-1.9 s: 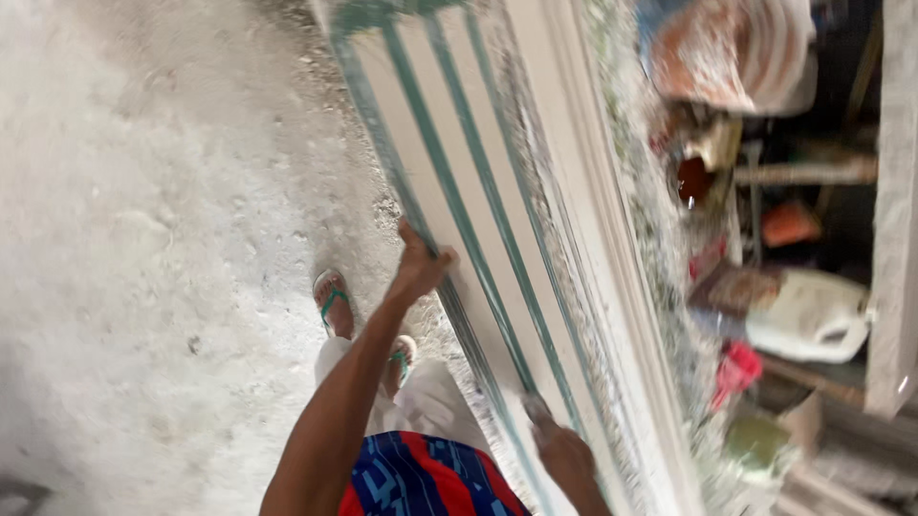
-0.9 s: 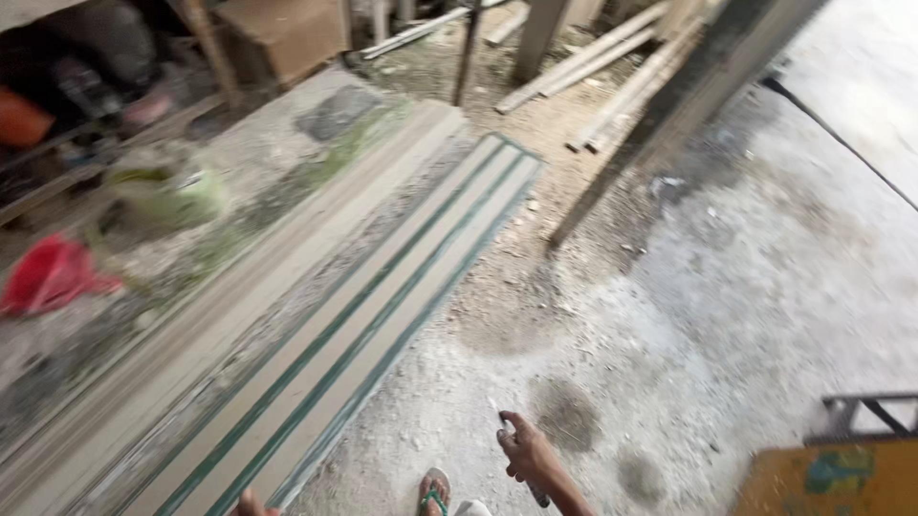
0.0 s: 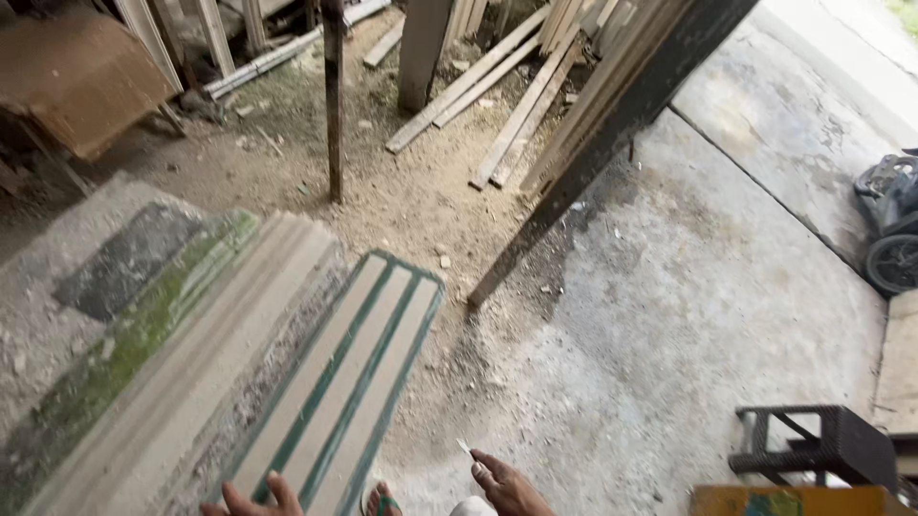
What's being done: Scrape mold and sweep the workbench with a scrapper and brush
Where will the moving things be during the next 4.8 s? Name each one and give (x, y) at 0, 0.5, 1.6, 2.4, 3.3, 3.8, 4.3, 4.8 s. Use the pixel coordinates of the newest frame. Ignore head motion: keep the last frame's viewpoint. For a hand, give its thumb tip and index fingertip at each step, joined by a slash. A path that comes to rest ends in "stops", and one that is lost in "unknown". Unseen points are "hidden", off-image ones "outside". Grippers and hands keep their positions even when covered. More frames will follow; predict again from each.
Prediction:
metal scraper with yellow-black handle: (472, 457) (413, 339) (388, 273) (378, 287) (314, 390) outside outside outside
left hand: (263, 462)/(223, 474) (265, 445)/(226, 477) (230, 500)/outside (229, 507)/outside outside outside outside outside
right hand: (474, 472)/(470, 458) (410, 349)/(408, 338) (403, 269)/(385, 286) (394, 279)/(375, 293) (337, 392)/(319, 390) outside outside outside/(185, 512)

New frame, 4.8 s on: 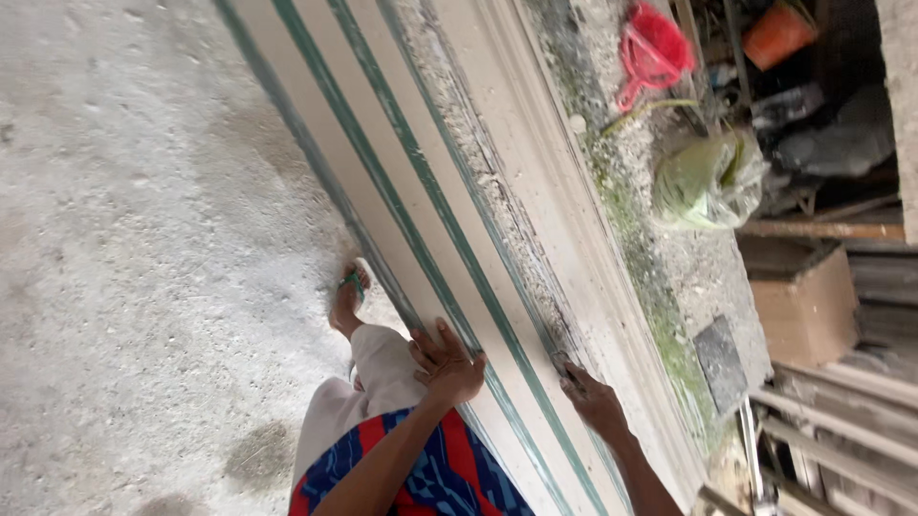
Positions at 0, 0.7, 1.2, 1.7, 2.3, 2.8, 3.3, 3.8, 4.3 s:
metal scraper with yellow-black handle: (567, 370) (511, 338) (407, 151) outside outside outside outside outside outside
left hand: (483, 357)/(435, 327) (431, 318)/(392, 285) (362, 184)/(307, 139) outside outside outside outside outside outside
right hand: (561, 385)/(563, 364) (500, 352)/(504, 336) (410, 191)/(415, 176) (335, 20)/(344, 15) outside outside outside outside outside

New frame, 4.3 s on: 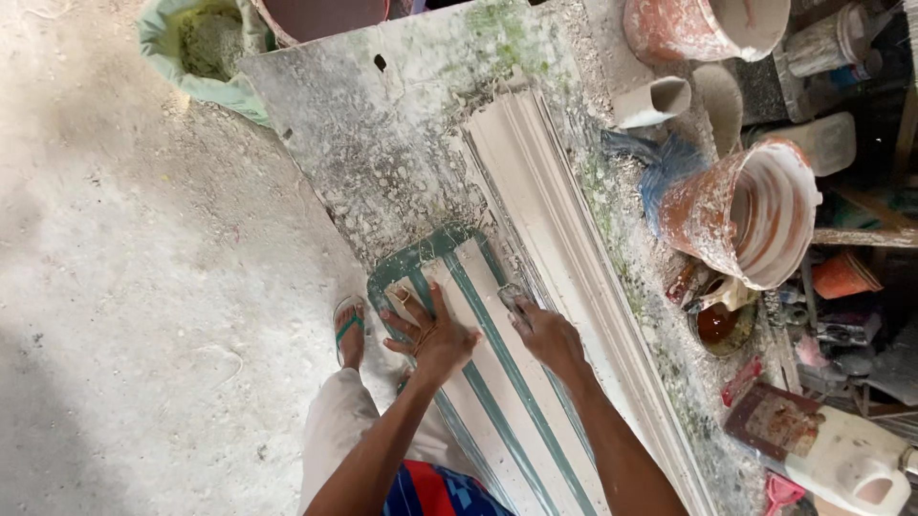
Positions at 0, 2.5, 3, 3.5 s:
long green mold with plaster strips: (502, 401) outside outside outside
metal scraper with yellow-black handle: (516, 302) (683, 470) stops
right hand: (508, 317)/(510, 302) outside outside outside

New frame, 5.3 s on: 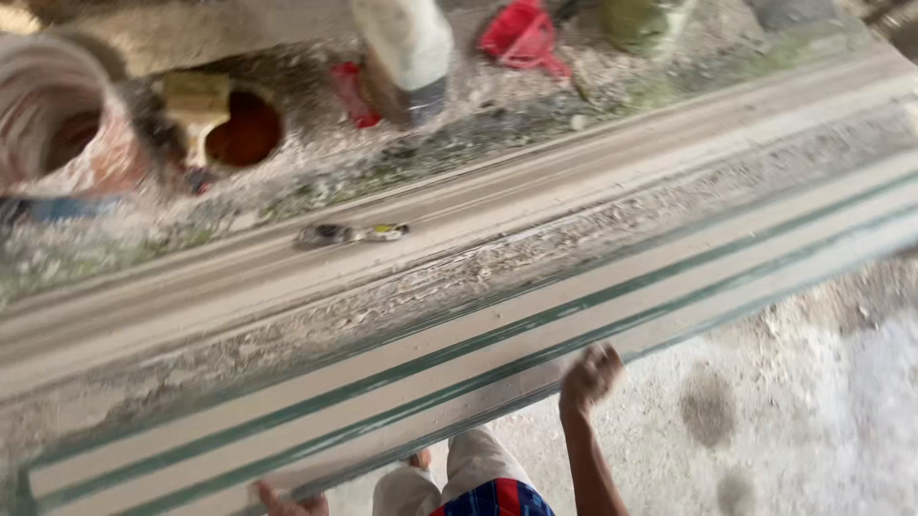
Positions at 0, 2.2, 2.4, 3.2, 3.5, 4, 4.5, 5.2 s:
long green mold with plaster strips: (488, 358) (419, 304) stops
metal scraper with yellow-black handle: (351, 234) outside outside outside (871, 135) (726, 172) (628, 204) (556, 240)
right hand: (587, 344)/(592, 346) outside outside outside (869, 145)/(850, 138) (741, 179)/(723, 168) (644, 208)/(632, 196) (576, 243)/(555, 234)

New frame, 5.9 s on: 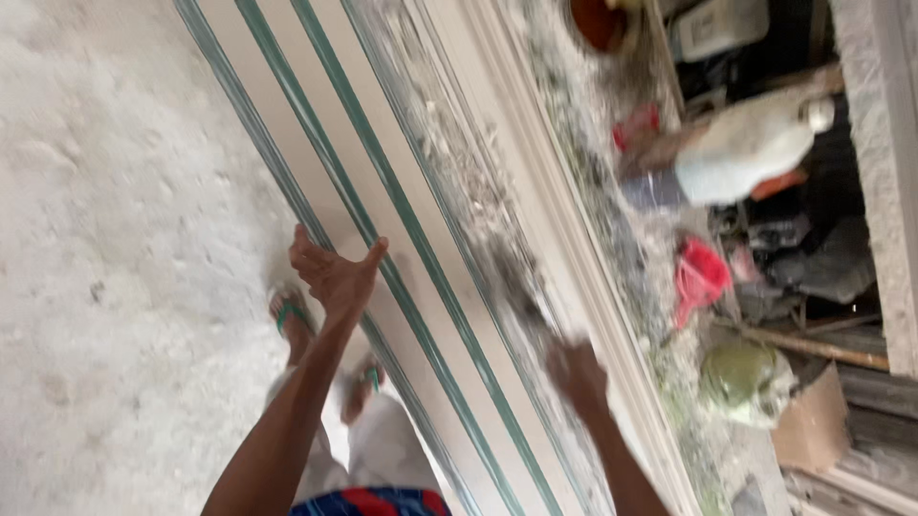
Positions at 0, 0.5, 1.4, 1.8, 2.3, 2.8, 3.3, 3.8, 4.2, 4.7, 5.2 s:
metal scraper with yellow-black handle: (534, 315) (487, 180) (441, 101) (399, 21) outside outside outside outside outside outside outside
left hand: (385, 242)/(298, 237) (353, 162)/(261, 141) outside outside outside outside outside outside outside outside outside
right hand: (542, 354)/(557, 344) (501, 217)/(509, 206) (465, 144)/(449, 137) (406, 51)/(412, 53) outside outside outside outside outside outside outside

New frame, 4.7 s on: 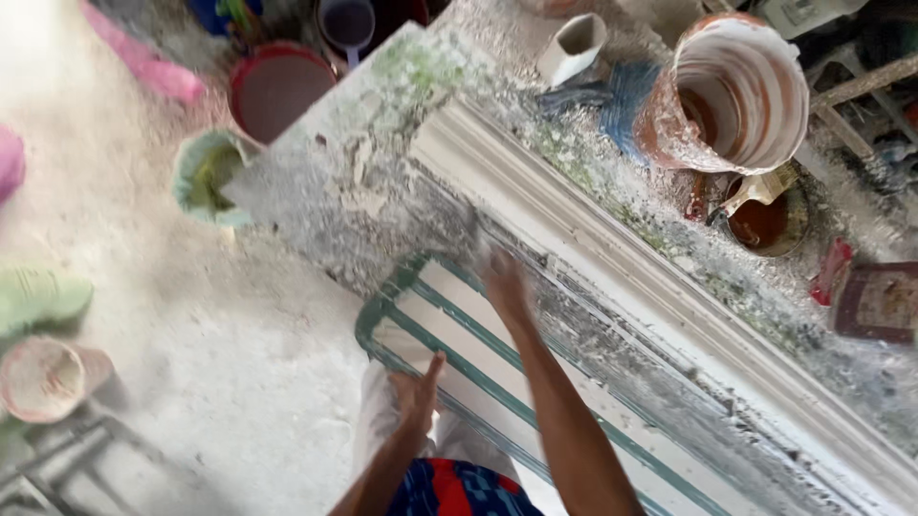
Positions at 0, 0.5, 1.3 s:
metal scraper with yellow-black handle: (480, 244) (465, 220) (479, 212)
left hand: (442, 357)/(397, 357) (390, 344)/(376, 329) (389, 344)/(373, 348)
right hand: (490, 259)/(492, 248) (476, 244)/(475, 260) (494, 237)/(486, 256)

